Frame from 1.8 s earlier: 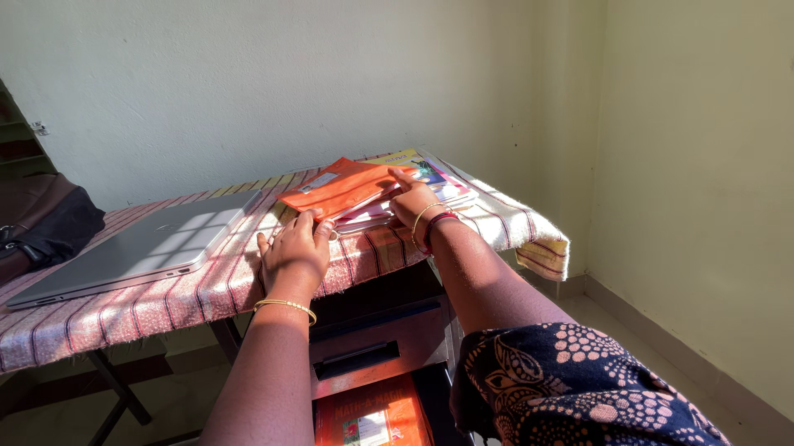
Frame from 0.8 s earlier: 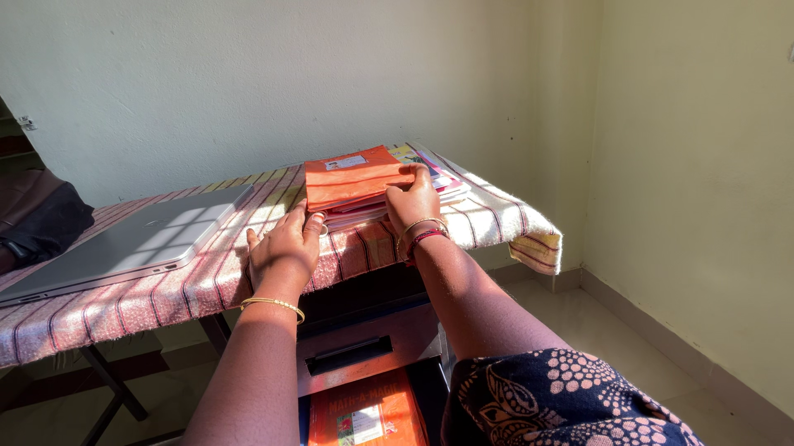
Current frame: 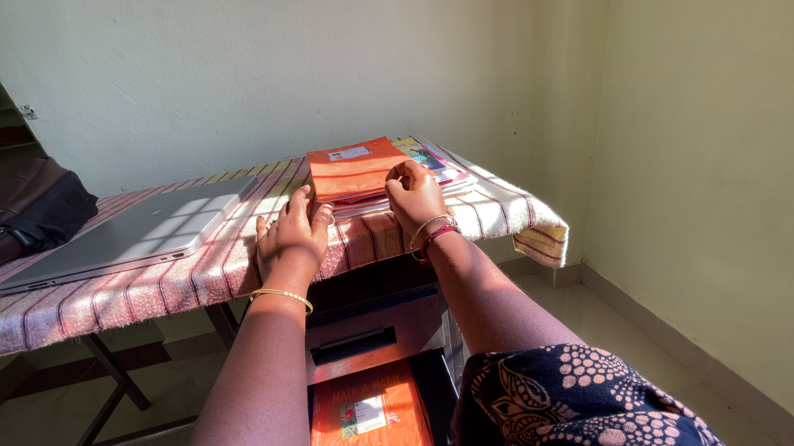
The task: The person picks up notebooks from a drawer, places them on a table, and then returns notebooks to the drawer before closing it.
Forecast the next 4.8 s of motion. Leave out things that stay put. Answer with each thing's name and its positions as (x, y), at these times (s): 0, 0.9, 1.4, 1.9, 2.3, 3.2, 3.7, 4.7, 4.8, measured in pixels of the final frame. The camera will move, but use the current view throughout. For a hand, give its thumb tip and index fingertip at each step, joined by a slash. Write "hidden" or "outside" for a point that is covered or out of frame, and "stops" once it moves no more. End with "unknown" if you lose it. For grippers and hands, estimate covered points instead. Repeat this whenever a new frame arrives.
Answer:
thick mathematics book with torn orange cover: (367, 411) (367, 411) (367, 411) (367, 411) (379, 408) (379, 408) (384, 414) (386, 406) (386, 406)
left hand: (327, 208)/(303, 188) (339, 272)/(318, 230) (346, 357)/(311, 314) outside/(333, 415) outside/(328, 439) outside outside (339, 437)/(345, 425) (333, 435)/(342, 425)
right hand: (392, 182)/(392, 183) (382, 233)/(368, 230) (395, 321)/(370, 276) (427, 403)/(426, 384) (431, 433)/(442, 406) (425, 430)/(444, 410) (432, 423)/(447, 429) (442, 403)/(442, 399) (444, 400)/(443, 395)

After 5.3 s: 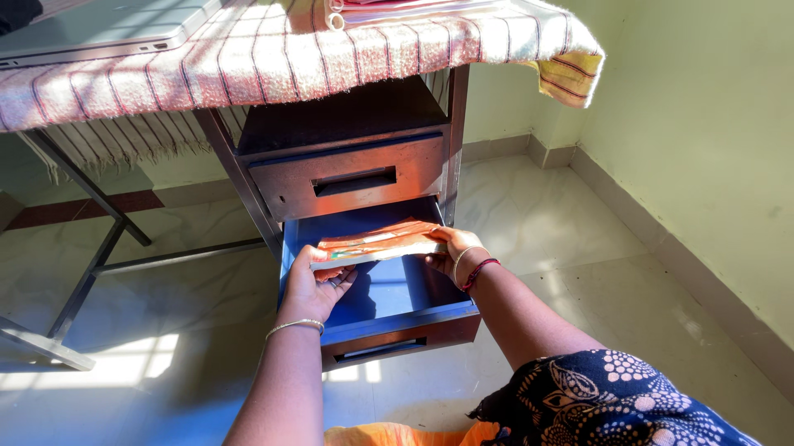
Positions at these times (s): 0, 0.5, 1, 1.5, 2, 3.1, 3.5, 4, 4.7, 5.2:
thick mathematics book with torn orange cover: (378, 243) (376, 229) (381, 172) outside outside outside outside outside outside outside
left hand: (322, 250)/(334, 248) (306, 210)/(322, 209) (247, 120)/(287, 121) outside unknown
right hand: (436, 227)/(427, 233) (451, 187)/(438, 192) (494, 66)/(479, 94) outside outside outside outside outside outside outside

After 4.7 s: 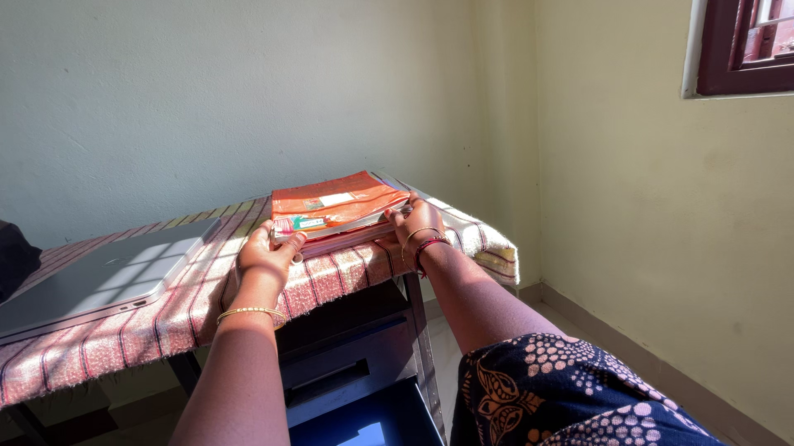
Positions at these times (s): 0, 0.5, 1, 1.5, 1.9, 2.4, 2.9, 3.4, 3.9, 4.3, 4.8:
left hand: (301, 234)/(275, 221) (299, 233)/(267, 229) (294, 231)/(280, 230) (307, 234)/(275, 218) (299, 238)/(274, 214) (304, 235)/(279, 219) (298, 235)/(269, 211) (204, 313)/(180, 295) (88, 426)/(59, 412) (160, 337)/(134, 311) (254, 230)/(246, 217)
right hand: (389, 215)/(412, 196) (392, 209)/(404, 208) (392, 217)/(395, 205) (395, 223)/(388, 194) (396, 226)/(388, 191) (395, 225)/(387, 194) (393, 230)/(387, 184) (393, 238)/(381, 199) (382, 236)/(372, 232) (338, 254)/(362, 247) (323, 234)/(354, 220)

